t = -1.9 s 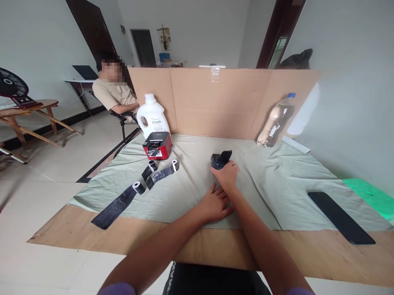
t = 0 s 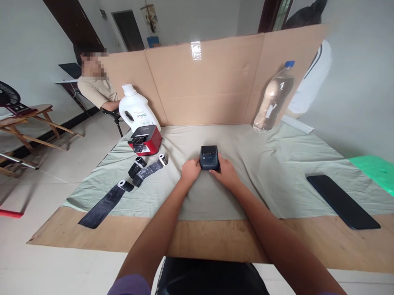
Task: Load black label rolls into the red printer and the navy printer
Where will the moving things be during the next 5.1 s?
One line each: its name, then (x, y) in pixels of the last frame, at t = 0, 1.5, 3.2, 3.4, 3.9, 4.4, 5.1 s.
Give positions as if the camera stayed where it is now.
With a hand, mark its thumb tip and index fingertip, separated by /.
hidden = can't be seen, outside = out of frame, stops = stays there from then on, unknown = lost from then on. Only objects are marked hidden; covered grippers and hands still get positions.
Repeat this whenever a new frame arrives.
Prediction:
black label roll with long wide tail: (125, 186) (125, 186) (125, 186) (121, 186) (189, 154) (200, 151) (208, 152)
left hand: (198, 163)/(202, 160) (200, 147)/(201, 138) (133, 178)/(125, 175) (126, 185)/(121, 183) (193, 163)/(187, 151) (196, 169)/(190, 157) (207, 176)/(202, 161)
right hand: (211, 170)/(217, 153) (210, 169)/(215, 152) (211, 168)/(215, 152) (212, 168)/(216, 151) (186, 147)/(186, 152) (201, 149)/(198, 147) (211, 147)/(207, 144)

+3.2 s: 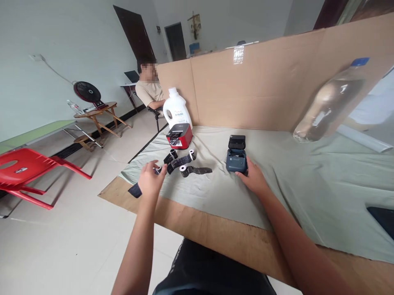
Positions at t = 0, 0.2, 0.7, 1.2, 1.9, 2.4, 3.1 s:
black label roll with long wide tail: (158, 170) (158, 170) (219, 153) (229, 152) (236, 155) (236, 159) (238, 167)
left hand: (168, 165)/(162, 162) (162, 170)/(158, 168) (221, 161)/(217, 149) (223, 168)/(218, 156) (232, 177)/(229, 162) (232, 176)/(232, 163) (227, 168)/(229, 160)
right hand: (237, 171)/(243, 156) (238, 170)/(245, 155) (218, 145)/(217, 150) (232, 149)/(228, 147) (240, 150)/(235, 147) (240, 147)/(245, 142) (239, 153)/(238, 147)

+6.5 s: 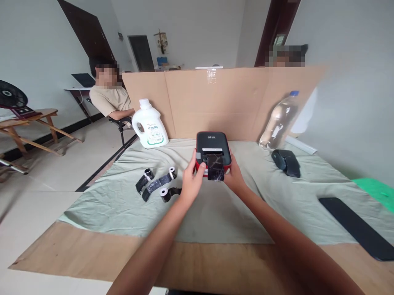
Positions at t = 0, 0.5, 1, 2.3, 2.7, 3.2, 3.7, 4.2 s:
red label printer with black lid: (212, 153) (225, 170) (224, 172) (224, 175) (225, 174) (223, 172) (220, 172) (219, 173)
black label roll with crinkled tail: hidden hidden hidden hidden hidden (225, 177) (221, 174) (224, 169)
left hand: (203, 162)/(197, 149) (215, 176)/(210, 165) (214, 177)/(210, 166) (209, 172)/(210, 177) (210, 176)/(213, 172) stops
right hand: (212, 171)/(224, 147) (225, 184)/(234, 163) (226, 184)/(234, 163) (228, 183)/(236, 163) (229, 182)/(237, 162) (239, 169)/(231, 164) (223, 168)/(218, 169) (224, 168)/(218, 166)

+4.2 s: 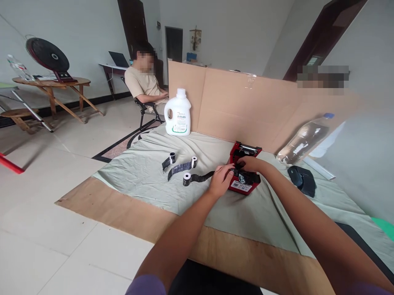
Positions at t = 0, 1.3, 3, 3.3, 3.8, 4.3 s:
black label roll with scuffed tail: (194, 162) (194, 162) (204, 157) (248, 153) (243, 166) (243, 173)
black label roll with crinkled tail: (243, 170) (230, 146) (183, 149) stops
left hand: (231, 171)/(236, 168) (227, 167)/(236, 168) (231, 173)/(235, 170) (232, 174)/(235, 171) (238, 181)/(238, 178) (241, 183)/(242, 185)
right hand: (243, 170)/(236, 167) (228, 140)/(227, 149) (208, 158)/(208, 154) (253, 153)/(250, 150) (248, 164)/(247, 162) (245, 168)/(242, 164)

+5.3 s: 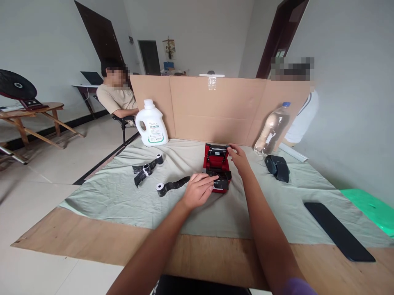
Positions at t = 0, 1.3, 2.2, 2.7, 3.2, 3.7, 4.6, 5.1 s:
red label printer with black lid: (217, 170) (216, 172) (216, 172) (216, 173) (216, 173) (216, 173) (212, 162) (179, 155)
black label roll with crinkled tail: (159, 159) (159, 159) (159, 159) (159, 159) (159, 158) (153, 169) (155, 181) (155, 181)
left hand: (211, 187)/(218, 185) (200, 174)/(203, 185) (200, 173)/(200, 185) (183, 162)/(184, 160) (160, 159)/(162, 154) (157, 171)/(155, 165) (201, 158)/(202, 156) unknown
right hand: (228, 148)/(228, 146) (226, 169)/(220, 160) (225, 169)/(221, 159) (237, 160)/(232, 158) (236, 161)/(233, 159) (235, 161)/(233, 160) (210, 175)/(214, 155) unknown

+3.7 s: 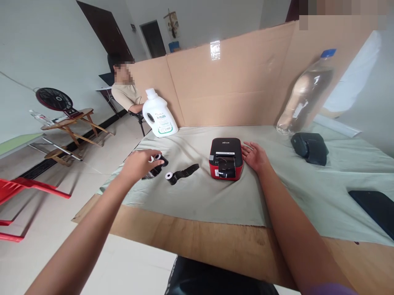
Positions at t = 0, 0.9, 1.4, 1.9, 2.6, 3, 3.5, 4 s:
navy label printer: (308, 147) (308, 147) (308, 147) (308, 147) (303, 148) (229, 157) (226, 159) (225, 160)
red label printer with black lid: (226, 159) (220, 148) (186, 143) (162, 140) stops
black label roll with crinkled tail: (160, 160) (166, 170) stops
left hand: (163, 162)/(161, 156) (206, 145)/(208, 142) unknown
right hand: (249, 144)/(247, 143) (218, 162)/(220, 140) unknown

